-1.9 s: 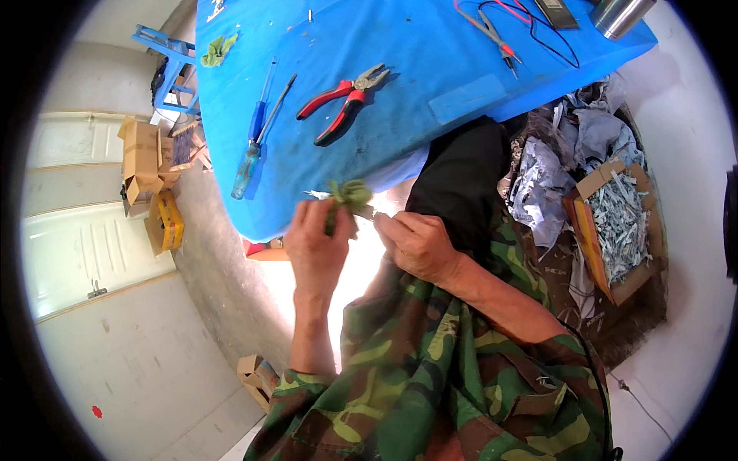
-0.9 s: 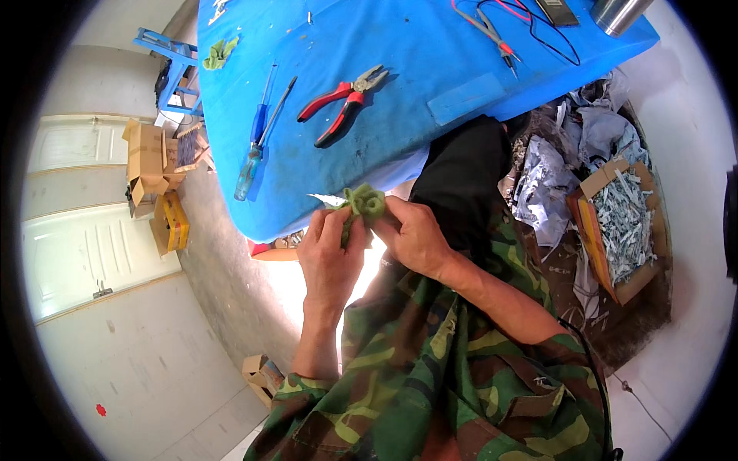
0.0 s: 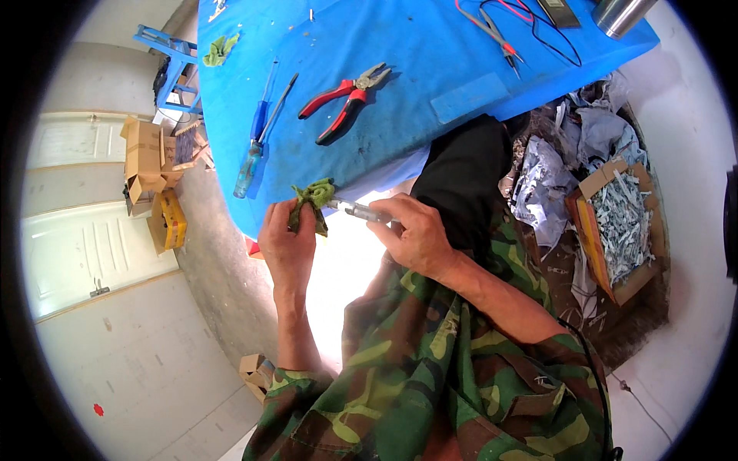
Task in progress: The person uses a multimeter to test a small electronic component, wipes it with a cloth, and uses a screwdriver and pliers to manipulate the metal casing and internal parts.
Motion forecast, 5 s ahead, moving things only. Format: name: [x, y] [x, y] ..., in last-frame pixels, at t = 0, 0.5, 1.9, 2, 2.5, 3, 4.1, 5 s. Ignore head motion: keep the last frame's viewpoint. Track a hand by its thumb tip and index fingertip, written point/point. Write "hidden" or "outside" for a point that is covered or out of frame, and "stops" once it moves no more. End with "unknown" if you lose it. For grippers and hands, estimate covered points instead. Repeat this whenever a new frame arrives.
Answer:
crumpled green cloth: [312, 199] [333, 201] [250, 94] stops
slim metal-cased component: [362, 212] [367, 212] [409, 145] [417, 140] [427, 139] [420, 135] [410, 131] [405, 146]
red and black pliers: [353, 91] [353, 91] [353, 91] [353, 91] [356, 93] [340, 93] [321, 95] [321, 97]
left hand: [308, 208]/[301, 202] [330, 210]/[325, 204] [263, 107]/[244, 96] [296, 116]/[278, 98] [349, 133]/[332, 105] [331, 129]/[322, 123] [317, 125]/[305, 120] [317, 125]/[304, 120]
right hand: [374, 226]/[376, 208] [376, 225]/[380, 207] [437, 158]/[435, 156] [445, 150]/[440, 152] [454, 152]/[438, 161] [444, 148]/[432, 163] [438, 159]/[427, 182] [437, 166]/[431, 180]

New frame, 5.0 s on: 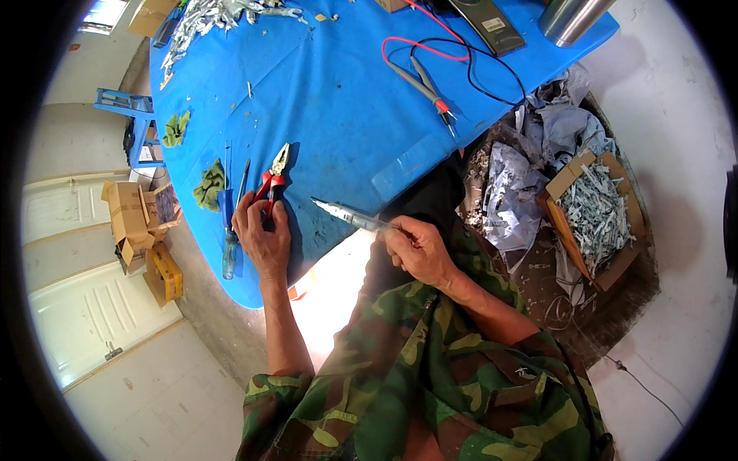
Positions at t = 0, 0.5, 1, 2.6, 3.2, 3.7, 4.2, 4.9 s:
slim metal-cased component: [356, 218] [368, 218] [363, 216] [397, 205] [372, 212] [370, 209] [364, 208] [361, 207]
teal-handled screwdriver: [233, 228] [233, 228] [233, 228] [233, 228] [236, 229] [266, 253] [284, 275] [283, 271]
left hand: [277, 205]/[265, 202] [342, 236]/[329, 216] [368, 234]/[368, 228] [315, 165]/[305, 155] [239, 243]/[226, 238] [264, 278]/[247, 256] [275, 303]/[268, 278] [277, 293]/[267, 269]
right hand: [387, 232]/[385, 243] [396, 226]/[390, 243] [382, 230]/[374, 225] [405, 214]/[390, 224] [378, 219]/[374, 232] [376, 217]/[371, 236] [369, 216]/[373, 235] [365, 221]/[379, 233]

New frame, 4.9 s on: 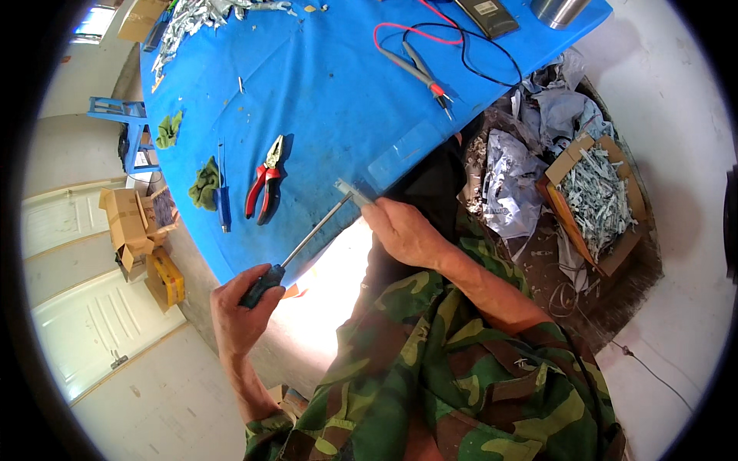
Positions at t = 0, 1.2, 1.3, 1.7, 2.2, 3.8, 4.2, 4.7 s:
teal-handled screwdriver: [281, 266] [284, 271] [284, 272] [288, 273] [288, 278] [291, 283] stops
left hand: [276, 289]/[265, 266] [275, 293]/[266, 273] [276, 294]/[266, 272] [283, 294]/[270, 273] [282, 300]/[272, 279] [281, 309]/[280, 277] [284, 311]/[281, 281] [288, 305]/[283, 278]

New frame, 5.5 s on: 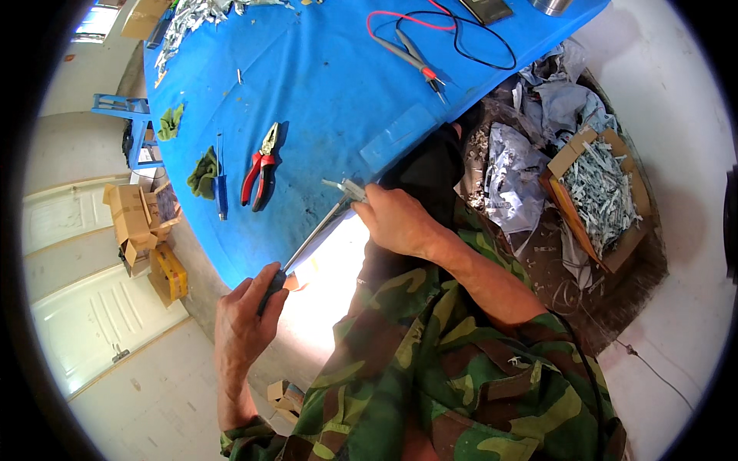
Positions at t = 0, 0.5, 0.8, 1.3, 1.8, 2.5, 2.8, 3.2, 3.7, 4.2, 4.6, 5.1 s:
slim metal-cased component: [354, 191] [356, 192] [357, 191] [359, 193] [359, 192] [364, 189] [362, 188] [359, 182] [386, 178] [381, 189] stops
teal-handled screwdriver: [284, 270] [284, 266] [285, 268] [288, 268] [291, 265] [323, 258] [335, 254] [337, 257] [332, 279] stops
left hand: [282, 291]/[276, 265] [279, 287]/[278, 267] [278, 292]/[275, 265] [282, 287]/[280, 267] [287, 288]/[282, 263] [326, 274]/[320, 259] [339, 268]/[334, 251] [340, 272]/[334, 254] [337, 296]/[328, 276] [338, 303]/[328, 285] stops
right hand: [354, 208]/[374, 209] [357, 209]/[376, 210] [358, 208]/[376, 208] [358, 209]/[377, 209] [360, 209]/[377, 209] [360, 206]/[380, 222] [360, 205]/[380, 222] [363, 192]/[368, 212] [394, 177]/[381, 171] [385, 198]/[388, 179] [382, 198]/[383, 180] [380, 198]/[383, 182]

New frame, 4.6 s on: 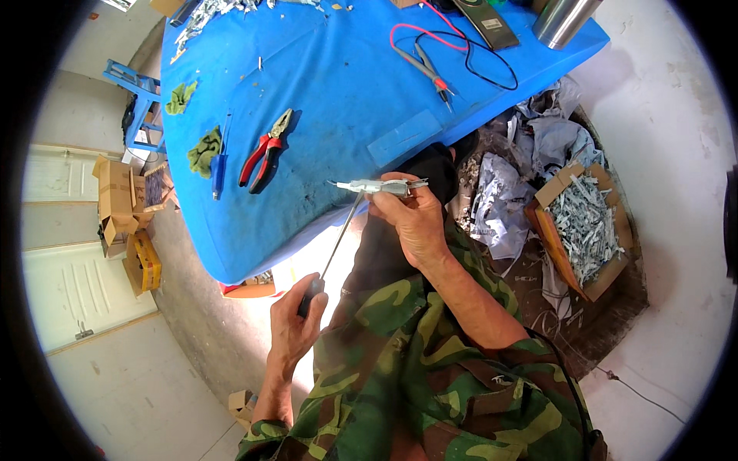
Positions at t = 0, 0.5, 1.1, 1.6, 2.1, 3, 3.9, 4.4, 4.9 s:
teal-handled screwdriver: [321, 278] [320, 277] [315, 280] [288, 261] [310, 272] [276, 213] [277, 246] [303, 252] [293, 216]
left hand: [323, 297]/[315, 278] [322, 296]/[315, 279] [314, 298]/[310, 283] [286, 285]/[274, 262] [307, 300]/[296, 272] [260, 229]/[255, 206] [264, 269]/[252, 247] [296, 276]/[284, 257] [273, 243]/[263, 216]

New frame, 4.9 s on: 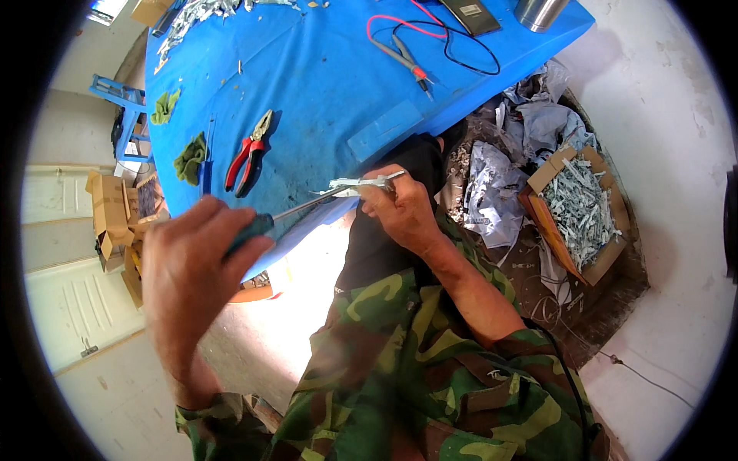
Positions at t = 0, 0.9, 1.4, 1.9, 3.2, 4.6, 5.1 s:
slim metal-cased component: [362, 186] [365, 186] [354, 180] [356, 180] [353, 173] [363, 205] [377, 209]
teal-handled screwdriver: [272, 219] [263, 204] [273, 242] [276, 240] [270, 154] [213, 172] [213, 172]
left hand: [255, 248]/[243, 221] [240, 228]/[230, 203] [266, 271]/[246, 254] [271, 270]/[252, 254] [245, 168]/[237, 154] [237, 202]/[221, 194] [253, 170]/[241, 170]
right hand: [359, 189]/[367, 185] [367, 189]/[372, 182] [375, 174]/[368, 181] [373, 175]/[369, 180] [370, 174]/[373, 172] [368, 201]/[359, 185] [384, 198]/[361, 186]

